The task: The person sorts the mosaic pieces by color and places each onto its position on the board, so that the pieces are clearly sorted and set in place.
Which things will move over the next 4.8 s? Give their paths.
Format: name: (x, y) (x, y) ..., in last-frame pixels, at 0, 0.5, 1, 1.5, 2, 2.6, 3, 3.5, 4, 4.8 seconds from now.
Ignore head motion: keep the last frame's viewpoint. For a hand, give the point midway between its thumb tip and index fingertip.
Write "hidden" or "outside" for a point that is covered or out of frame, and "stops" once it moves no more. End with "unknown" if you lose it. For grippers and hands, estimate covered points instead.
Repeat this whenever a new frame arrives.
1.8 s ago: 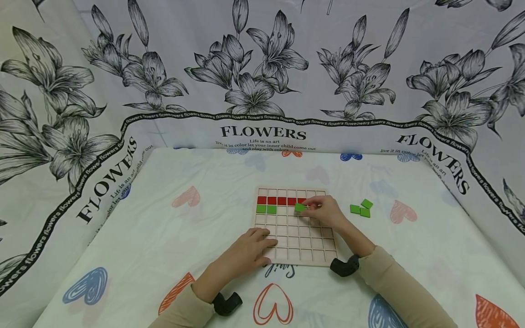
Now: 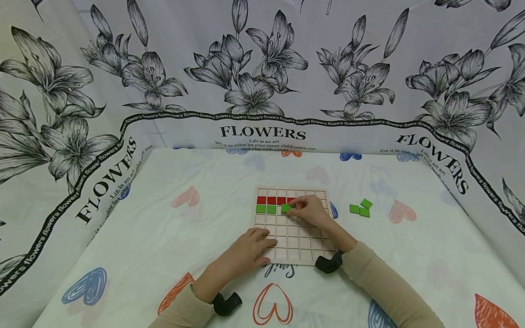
right hand: (282, 210) (280, 210) (279, 211) (278, 211) (278, 211) (278, 210) (280, 211) (286, 215) (292, 218) (304, 217)

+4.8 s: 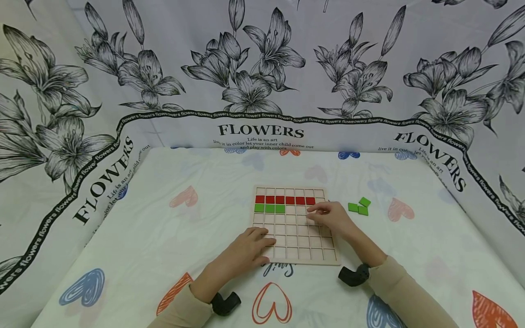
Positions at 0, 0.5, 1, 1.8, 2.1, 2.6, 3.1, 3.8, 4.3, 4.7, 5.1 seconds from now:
right hand: (302, 215) (312, 213) (320, 210) (334, 209) (340, 209) (346, 210) (351, 209) stops

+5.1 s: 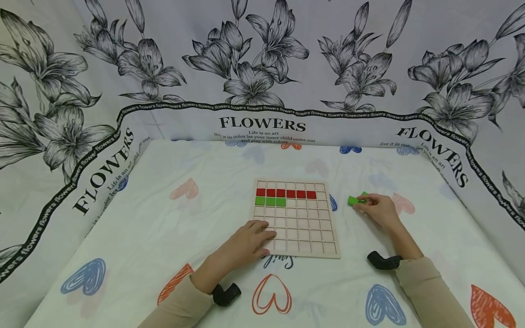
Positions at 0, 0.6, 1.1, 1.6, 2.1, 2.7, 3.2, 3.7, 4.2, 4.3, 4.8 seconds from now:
green square mosaic tile: (353, 200) (349, 200) (346, 200) (337, 200) (332, 199) (325, 199) (319, 198) (314, 198) (305, 203) (304, 204) (299, 204)
right hand: (353, 202) (349, 202) (345, 202) (337, 201) (331, 201) (324, 200) (318, 199) (312, 200) (303, 203) (302, 204) (296, 206)

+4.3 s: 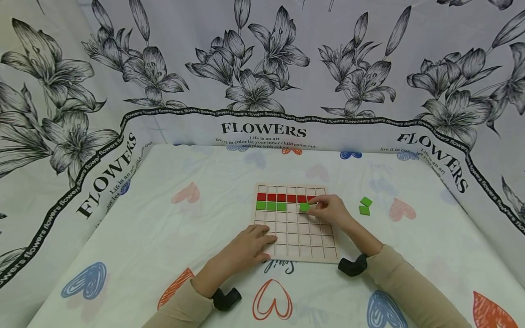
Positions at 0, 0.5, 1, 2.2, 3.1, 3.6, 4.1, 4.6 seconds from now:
green square mosaic tile: (304, 209) (299, 209) (296, 208) (292, 207) stops
right hand: (303, 209) (297, 211) (293, 208) (290, 208) (290, 208) (294, 209) (299, 210) (310, 206)

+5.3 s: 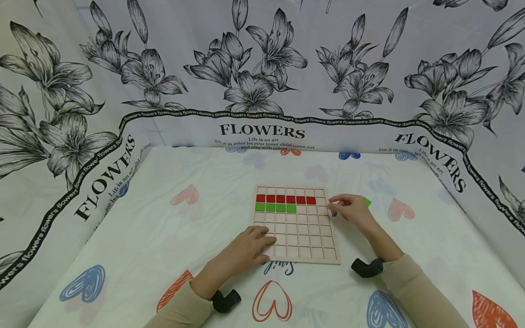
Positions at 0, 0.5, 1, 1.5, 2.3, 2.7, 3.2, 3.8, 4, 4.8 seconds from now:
right hand: (325, 204) (333, 203) (341, 201) (350, 201) (358, 201) (362, 200) stops

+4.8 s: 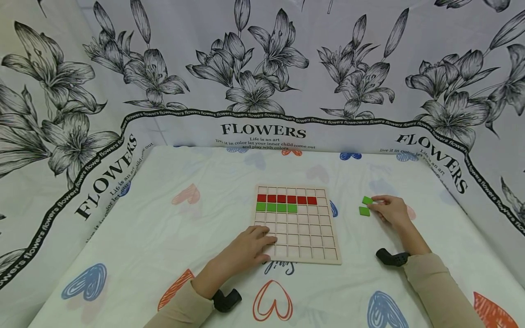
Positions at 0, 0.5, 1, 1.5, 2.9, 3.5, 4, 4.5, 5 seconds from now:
green square mosaic tile: (367, 200) (367, 200) (367, 201) (363, 200) (349, 202) (341, 203) (334, 204) (327, 204) (322, 205)
right hand: (367, 202) (366, 202) (366, 202) (362, 202) (348, 204) (340, 205) (333, 206) (326, 207) (319, 207)

